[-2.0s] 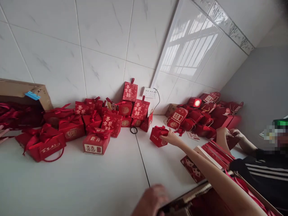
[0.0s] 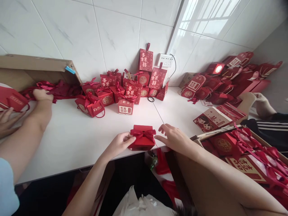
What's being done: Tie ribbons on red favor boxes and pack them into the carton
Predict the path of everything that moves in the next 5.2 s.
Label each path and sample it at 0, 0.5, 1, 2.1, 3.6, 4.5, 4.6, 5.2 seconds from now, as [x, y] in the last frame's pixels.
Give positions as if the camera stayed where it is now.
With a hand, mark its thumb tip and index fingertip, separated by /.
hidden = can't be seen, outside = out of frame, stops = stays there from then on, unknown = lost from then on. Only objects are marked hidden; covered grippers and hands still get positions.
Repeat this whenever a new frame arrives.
red favor box with gold emblem and bow: [143, 137] [145, 136] [145, 137] [142, 138] [158, 135] outside outside outside
left hand: [135, 136]/[132, 142] [145, 132]/[143, 134] [144, 133]/[143, 135] [140, 127]/[136, 125] [163, 157]/[169, 157] [215, 161]/[215, 164] [212, 161]/[214, 164] [209, 162]/[217, 166]
right hand: [154, 136]/[158, 136] [136, 144]/[135, 148] [135, 149]/[132, 150] [156, 127]/[158, 135] [160, 141]/[174, 125] outside outside outside

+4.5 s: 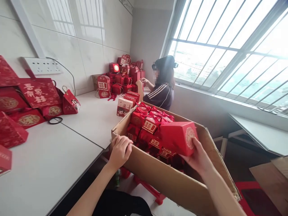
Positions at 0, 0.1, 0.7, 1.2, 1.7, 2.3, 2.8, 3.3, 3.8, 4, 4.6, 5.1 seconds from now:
red favor box with gold emblem and bow: [179, 138] [194, 135] [178, 127] hidden hidden hidden hidden hidden hidden hidden hidden hidden
red favor box with cream double-happiness label: [4, 160] [4, 160] [4, 160] [4, 160] outside [35, 200] [39, 197] [42, 194] [41, 198] [41, 198] [40, 195] [40, 195]
left hand: [130, 144]/[133, 145] [129, 145]/[133, 145] [128, 147]/[133, 145] [84, 165]/[85, 153] outside outside outside outside outside outside outside outside
right hand: [188, 139]/[183, 135] [192, 139]/[201, 130] [178, 128]/[183, 125] [72, 148]/[65, 142] outside outside/[12, 179] outside outside outside [16, 213]/outside outside outside

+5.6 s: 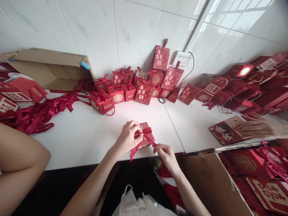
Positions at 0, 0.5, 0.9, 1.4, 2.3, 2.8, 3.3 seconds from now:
red favor box with cream double-happiness label: [144, 136] [141, 137] [140, 138] [140, 137] [150, 135] [215, 160] outside
left hand: [141, 133]/[141, 135] [134, 132]/[133, 131] [132, 131]/[131, 132] [130, 134]/[128, 137] [149, 149]/[153, 151] [163, 125]/[163, 124] [222, 168]/[225, 166]
right hand: [156, 145]/[156, 156] [148, 126]/[155, 138] [148, 128]/[151, 133] [149, 128]/[151, 132] [150, 143]/[157, 126] [241, 170]/[222, 155] outside

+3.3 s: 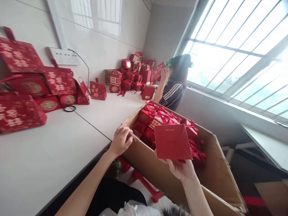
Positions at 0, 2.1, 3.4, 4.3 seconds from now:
red favor box with cord handle and gold lettering: hidden outside [21, 178] [27, 179]
right hand: [183, 142]/[167, 142] [90, 137]/[85, 131] [18, 203]/outside [41, 168]/[62, 172]

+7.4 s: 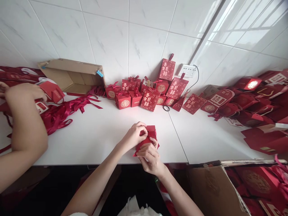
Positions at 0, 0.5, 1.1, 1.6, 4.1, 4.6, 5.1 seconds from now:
left hand: [146, 134]/[147, 136] [146, 134]/[147, 136] [139, 131]/[135, 137] [138, 129]/[137, 134] [221, 175]/[232, 178] [147, 107]/[145, 98] [123, 100]/[111, 90]
right hand: [140, 154]/[136, 157] [156, 140]/[160, 149] [153, 129]/[155, 136] [153, 142]/[155, 125] unknown

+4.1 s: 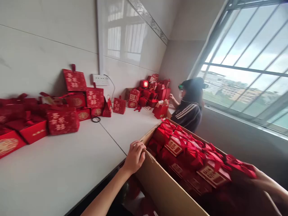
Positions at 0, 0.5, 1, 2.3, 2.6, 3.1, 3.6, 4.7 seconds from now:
red favor box with cord handle and gold emblem: [9, 142] [9, 142] outside [62, 191] [62, 192] [63, 192] [64, 192] [168, 151]
left hand: [144, 153]/[149, 149] [54, 136]/[44, 127] outside [24, 198]/[26, 200] [19, 200]/outside [26, 199]/outside [20, 201]/[23, 201] [148, 156]/[150, 150]

